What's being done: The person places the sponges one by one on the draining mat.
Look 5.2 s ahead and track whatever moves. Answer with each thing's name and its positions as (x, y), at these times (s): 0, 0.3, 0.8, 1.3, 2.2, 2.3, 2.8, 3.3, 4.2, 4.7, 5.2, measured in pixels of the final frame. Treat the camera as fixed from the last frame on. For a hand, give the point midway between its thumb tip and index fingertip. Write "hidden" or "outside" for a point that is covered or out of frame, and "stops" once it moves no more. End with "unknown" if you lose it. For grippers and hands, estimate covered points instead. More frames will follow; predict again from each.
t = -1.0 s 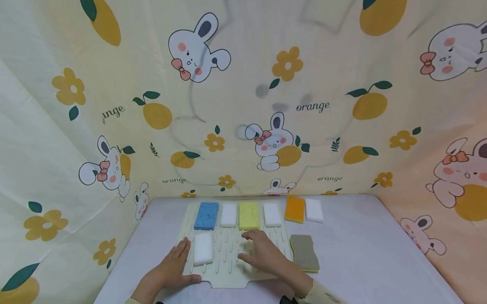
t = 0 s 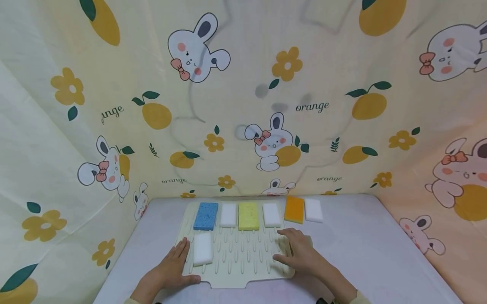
gray and yellow scrub sponge: (306, 247) (306, 247) (306, 247) (303, 252) (303, 252) (304, 252) (304, 252) (302, 248) (283, 247) (272, 248) (262, 249)
right hand: (280, 244) (291, 243) (301, 245) (306, 248) (307, 251) (307, 251) (307, 251) (305, 246) (287, 246) (277, 247) (266, 249)

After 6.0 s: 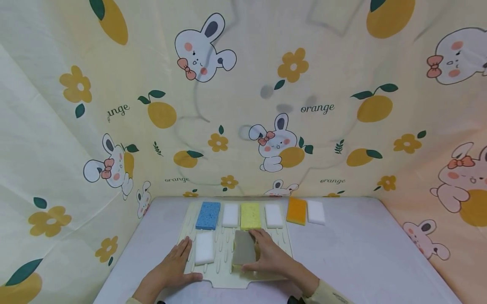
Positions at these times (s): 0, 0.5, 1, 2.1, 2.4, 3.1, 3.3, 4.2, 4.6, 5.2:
gray and yellow scrub sponge: (244, 248) (235, 248) (228, 248) stops
right hand: (249, 247) (240, 246) (233, 246) (237, 245) (242, 243) (264, 236) (270, 234) (297, 222) (305, 216) (316, 211)

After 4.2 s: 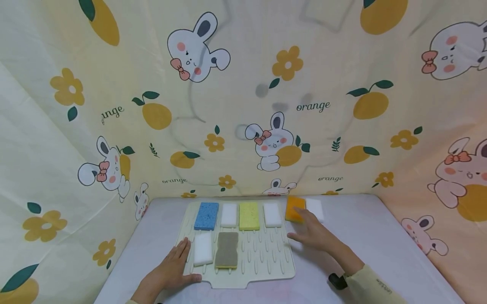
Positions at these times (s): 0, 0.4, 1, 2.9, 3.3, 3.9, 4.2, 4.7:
white sponge: (315, 209) (315, 209) (315, 209) (315, 210) (318, 210) (313, 212) (309, 214) (299, 219)
right hand: (296, 221) (304, 215) (314, 209) (320, 210) (322, 210) (318, 211) (313, 213) (302, 218)

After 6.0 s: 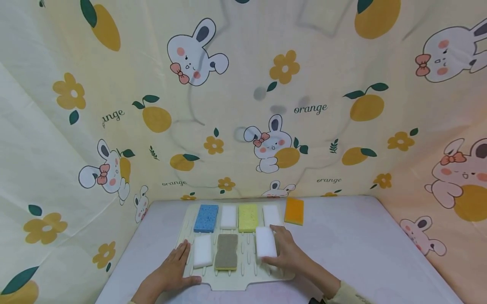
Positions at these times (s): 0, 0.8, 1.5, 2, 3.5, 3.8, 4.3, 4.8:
white sponge: (266, 243) (254, 249) stops
right hand: (270, 242) (259, 248) (255, 249) (256, 250) (282, 231) (288, 225) (296, 214) (298, 210)

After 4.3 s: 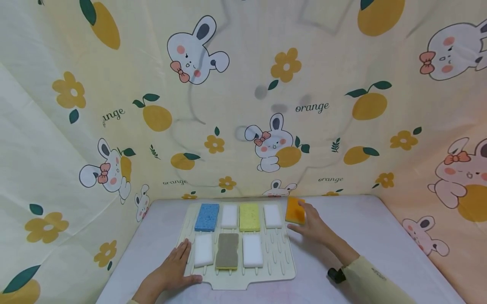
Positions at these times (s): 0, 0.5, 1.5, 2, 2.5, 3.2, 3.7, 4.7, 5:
orange sponge: (295, 210) (295, 210) (295, 210) (296, 210) (296, 210) (296, 212) (298, 214) (292, 226) (288, 232)
right hand: (297, 213) (299, 209) (301, 209) (300, 210) (300, 210) (301, 211) (302, 214) (297, 224) (294, 230)

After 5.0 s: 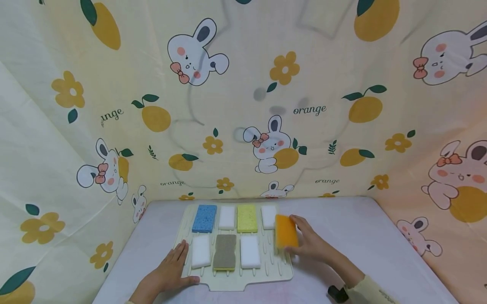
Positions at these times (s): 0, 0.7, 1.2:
orange sponge: (286, 232) (280, 243) (277, 250)
right hand: (291, 231) (284, 243) (281, 248)

